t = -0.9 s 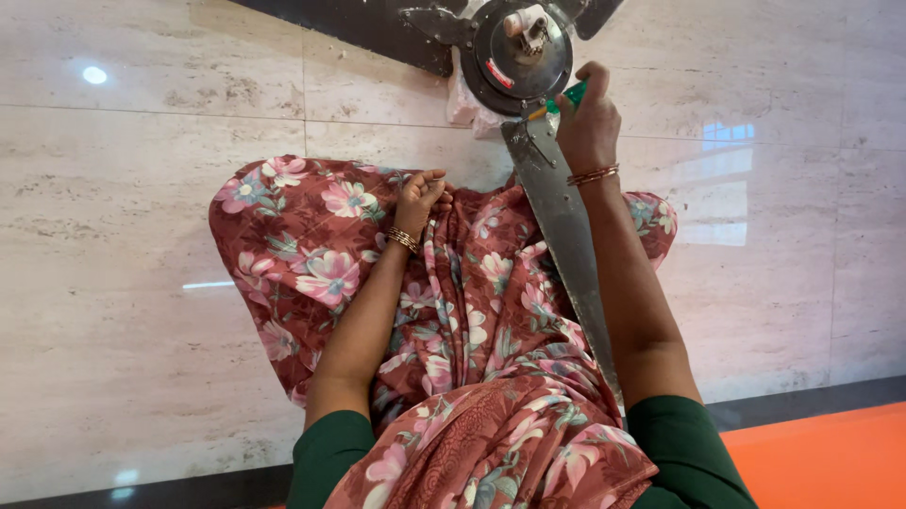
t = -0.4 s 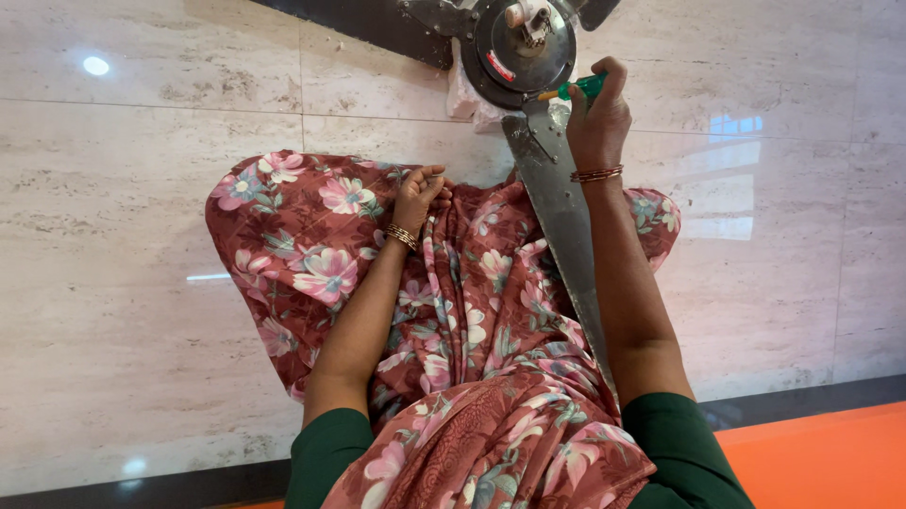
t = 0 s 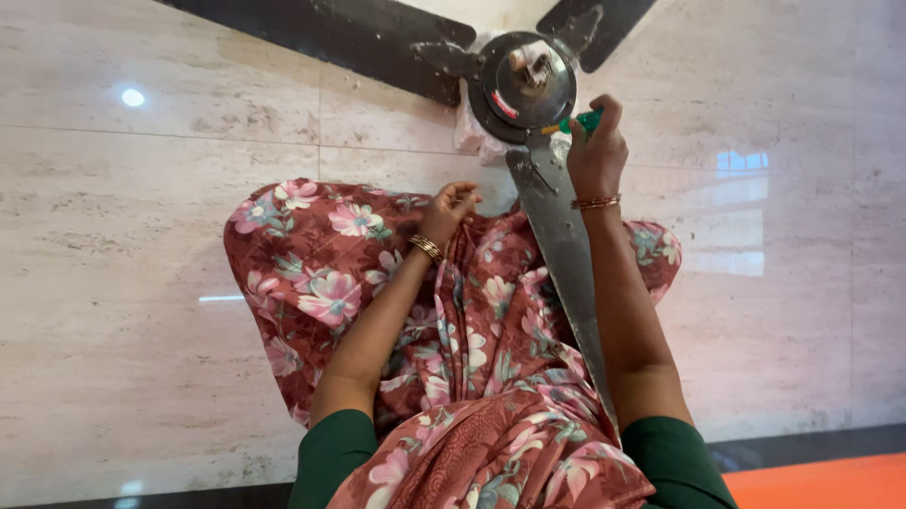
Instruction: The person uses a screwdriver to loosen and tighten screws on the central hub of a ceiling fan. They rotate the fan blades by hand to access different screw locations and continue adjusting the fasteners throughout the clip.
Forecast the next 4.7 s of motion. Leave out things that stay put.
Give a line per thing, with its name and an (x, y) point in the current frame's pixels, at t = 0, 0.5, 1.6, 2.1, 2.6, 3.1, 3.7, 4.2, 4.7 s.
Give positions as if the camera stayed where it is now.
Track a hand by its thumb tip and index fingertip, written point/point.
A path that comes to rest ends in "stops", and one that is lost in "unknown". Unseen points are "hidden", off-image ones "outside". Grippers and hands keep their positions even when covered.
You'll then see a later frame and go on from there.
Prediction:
green-handled screwdriver: (568, 126) (551, 116) (561, 111) (566, 113) (572, 118) (594, 130) (604, 229) (601, 249) (604, 249)
left hand: (477, 192)/(478, 181) (542, 227)/(540, 184) (537, 242)/(535, 189) (539, 244)/(535, 191) (539, 243)/(535, 191) (533, 243)/(532, 190) (531, 245)/(531, 192) (427, 121)/(437, 78) (370, 83)/(409, 47)
right hand: (574, 121)/(597, 103) (555, 108)/(575, 83) (558, 105)/(579, 78) (567, 98)/(595, 72) (574, 102)/(605, 81) (604, 114)/(641, 95) (620, 198)/(629, 186) (586, 215)/(596, 202) (580, 223)/(594, 201)

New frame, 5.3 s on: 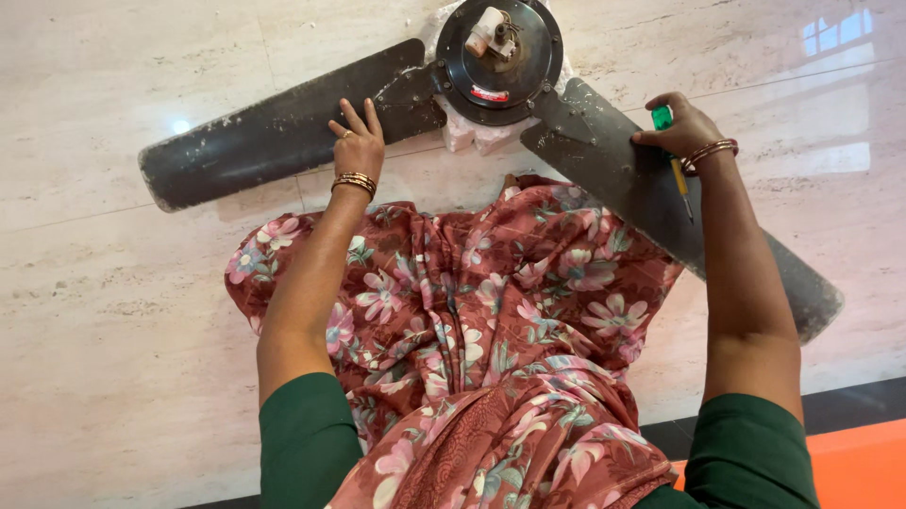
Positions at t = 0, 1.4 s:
left hand: (355, 130)/(365, 89) (378, 144)/(376, 100)
right hand: (626, 141)/(650, 101) (609, 156)/(610, 117)

